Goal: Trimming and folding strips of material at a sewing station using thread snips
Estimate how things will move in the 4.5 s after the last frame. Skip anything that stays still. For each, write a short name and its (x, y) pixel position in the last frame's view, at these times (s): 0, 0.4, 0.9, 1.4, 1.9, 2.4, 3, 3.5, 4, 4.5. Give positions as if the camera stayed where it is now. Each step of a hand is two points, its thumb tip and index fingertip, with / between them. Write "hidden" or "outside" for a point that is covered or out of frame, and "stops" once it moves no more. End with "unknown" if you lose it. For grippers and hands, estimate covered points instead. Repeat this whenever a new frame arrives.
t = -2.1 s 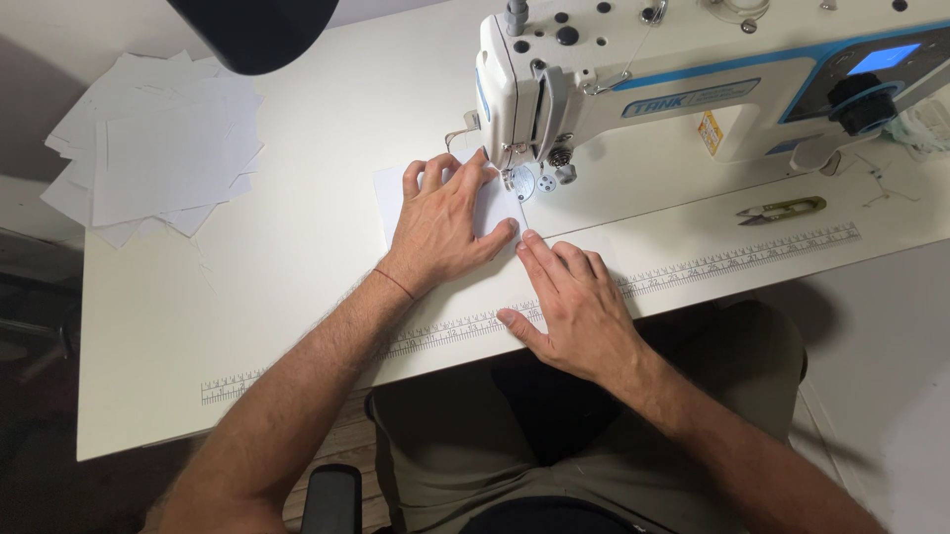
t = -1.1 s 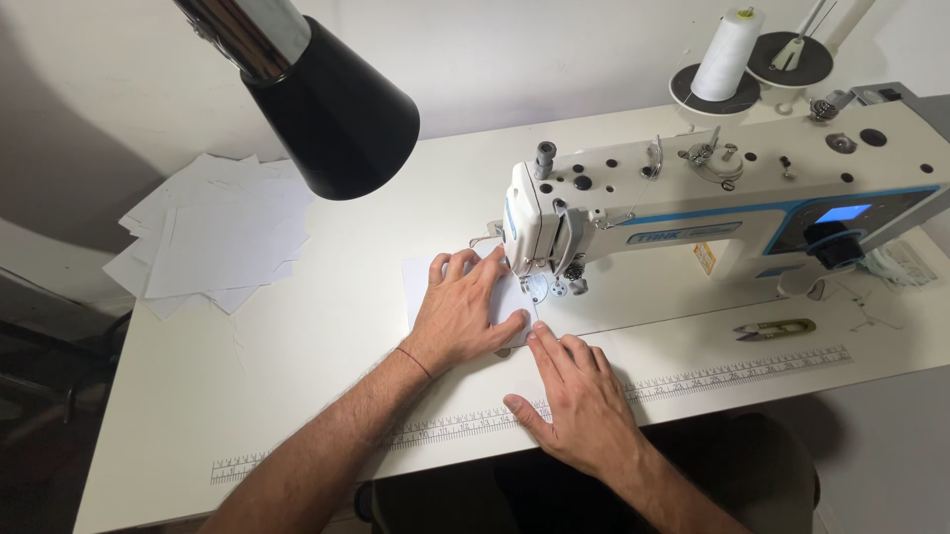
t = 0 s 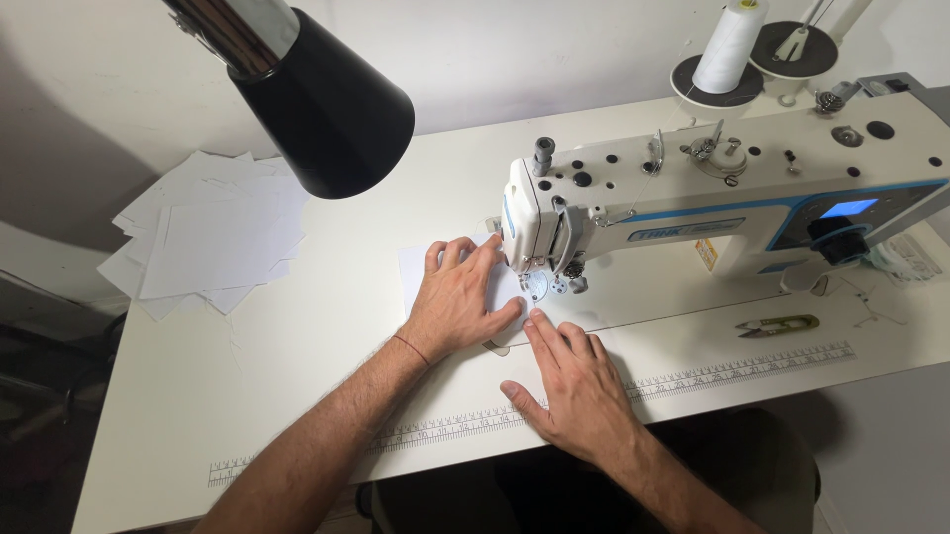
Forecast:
small hemmed white fabric square: (465, 285) (463, 280) (462, 276) (461, 270) (460, 267) (458, 264) stops
left hand: (520, 301)/(494, 257) (519, 297)/(496, 254) (517, 290)/(497, 235) (513, 287)/(498, 250) (511, 284)/(505, 250) (515, 281)/(501, 254) (523, 284)/(501, 248) (514, 286)/(498, 244) stops
right hand: (505, 387)/(530, 321) (504, 381)/(529, 316) (505, 375)/(528, 311) (504, 370)/(527, 311) (508, 358)/(527, 305) (513, 347)/(528, 303) (524, 358)/(534, 311) (729, 326)/(768, 278) (719, 343)/(748, 297) (714, 343)/(750, 310)

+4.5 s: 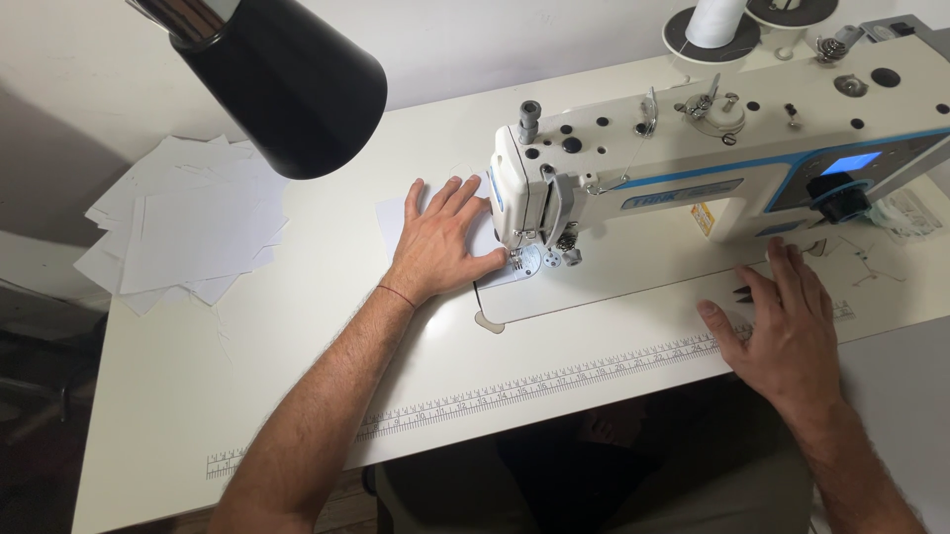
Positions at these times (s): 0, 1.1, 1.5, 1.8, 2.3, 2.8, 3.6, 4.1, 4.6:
small hemmed white fabric square: (441, 234) (436, 235) (444, 276) (451, 277) (463, 320) (345, 349) (376, 391) (388, 393) (386, 394)
yellow-green thread snips: (747, 294) (747, 294) (747, 294) (747, 294) (747, 294) (747, 294) (765, 289) (440, 341) (408, 331)
left hand: (503, 253)/(485, 212) (501, 240)/(481, 199) (449, 236)/(423, 220) (464, 247)/(462, 224) (459, 258)/(449, 266) (335, 286)/(331, 296) (354, 328)/(344, 332) (362, 336)/(356, 331) (361, 337)/(354, 333)
right hand: (707, 308)/(743, 274) (594, 297)/(602, 264) (583, 291)/(600, 257) (601, 357)/(619, 359) outside (559, 453)/(572, 449) (774, 299)/(771, 278) (457, 301)/(454, 341) (436, 286)/(431, 323)

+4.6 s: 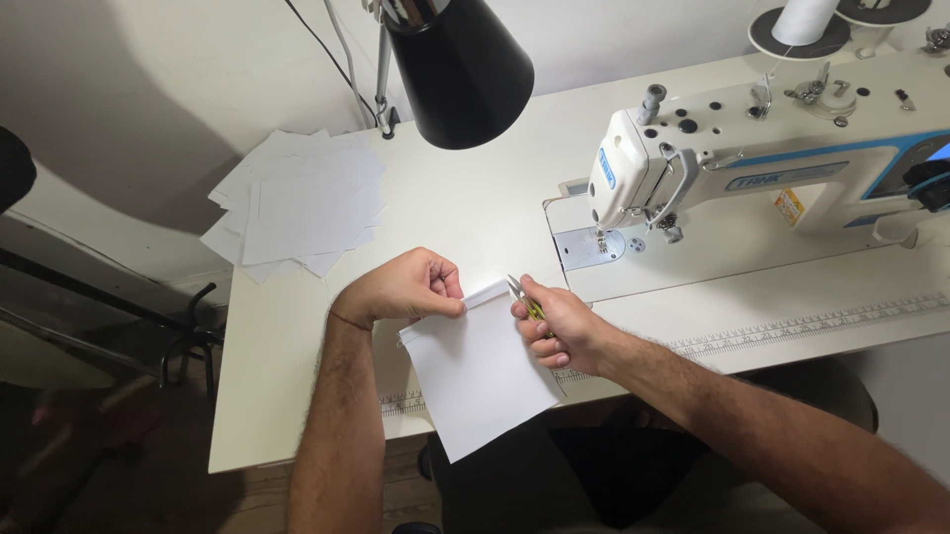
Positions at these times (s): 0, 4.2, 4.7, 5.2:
left hand: (459, 316)/(451, 313) outside outside unknown

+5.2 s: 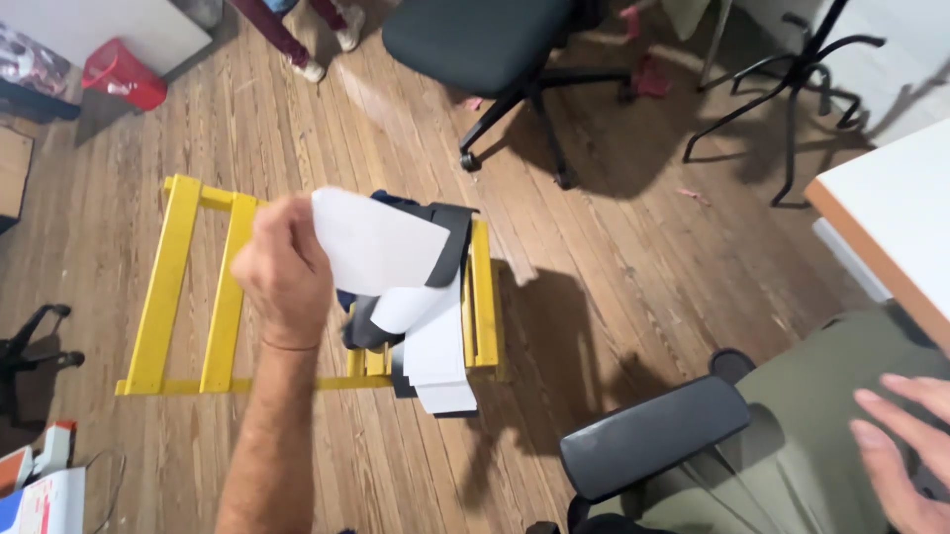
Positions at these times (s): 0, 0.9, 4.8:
long narrow white fabric strip: (378, 252) outside hidden
black fabric panel: (445, 252) hidden (412, 282)
left hand: (297, 207)/(302, 210) outside (441, 360)/(400, 331)
right hand: (868, 426)/(864, 397) outside unknown

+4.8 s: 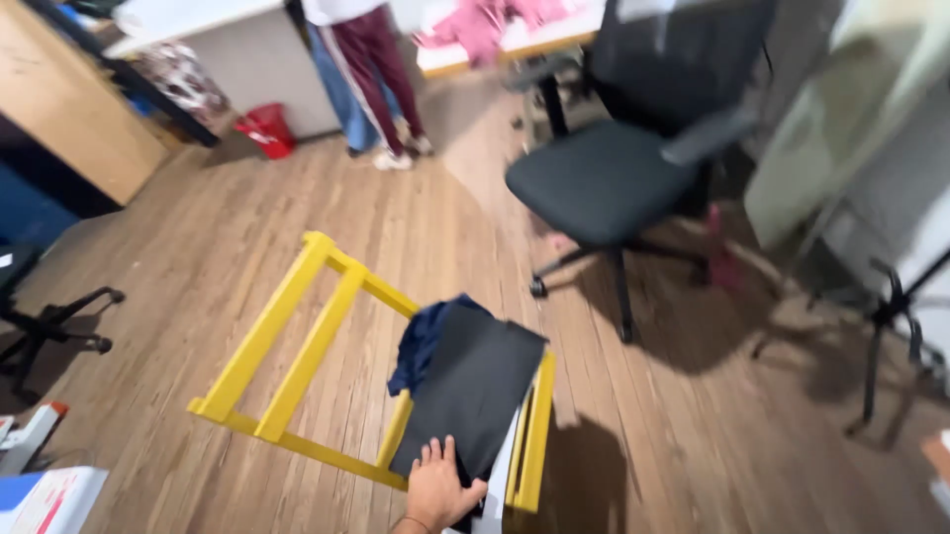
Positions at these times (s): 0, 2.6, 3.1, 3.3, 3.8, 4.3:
black fabric panel: (472, 390) hidden hidden hidden (447, 434) (447, 434)
left hand: (478, 483)/(446, 436) outside unknown

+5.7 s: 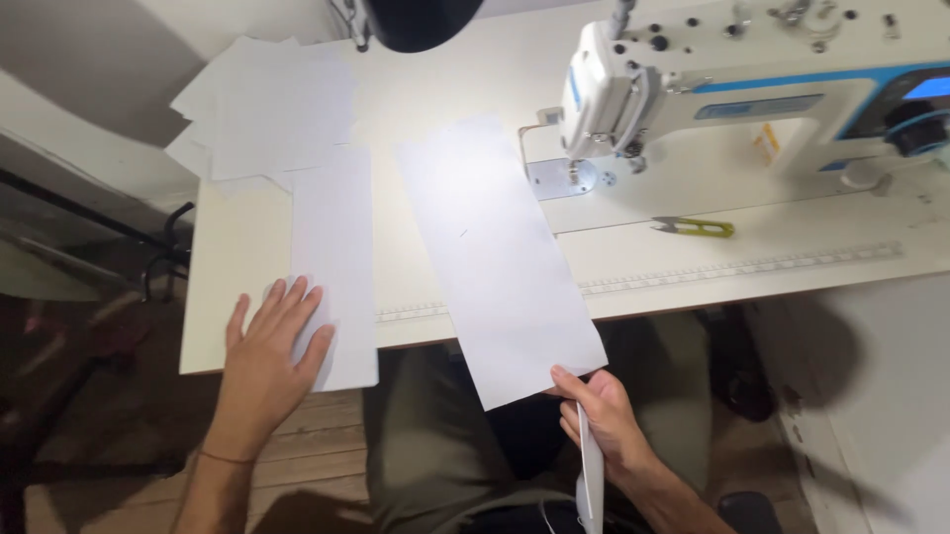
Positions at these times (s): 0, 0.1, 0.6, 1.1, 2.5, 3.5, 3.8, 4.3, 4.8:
small hemmed white fabric square: (591, 472) (582, 471) (551, 461) (548, 515) (537, 387) (462, 258) stops
long narrow white fabric strip: (332, 267) (316, 280) (277, 280) stops
wide white fabric rectangle: (497, 260) (493, 257) (485, 230) (465, 195) (454, 182) stops
left hand: (328, 332)/(319, 290) (287, 341)/(293, 300) (342, 347)/(298, 296) (460, 342)/(448, 291) (539, 485)/(564, 444) (418, 259)/(388, 223) (431, 265)/(395, 233) (415, 277)/(377, 252) (410, 303)/(398, 287)
right hand: (552, 368)/(549, 397) (546, 366)/(543, 397) (522, 333)/(526, 378) (574, 451)/(546, 445) (608, 450)/(612, 440) (499, 251)/(518, 207) (505, 249)/(524, 215) (510, 248)/(524, 215) (506, 243)/(524, 225)

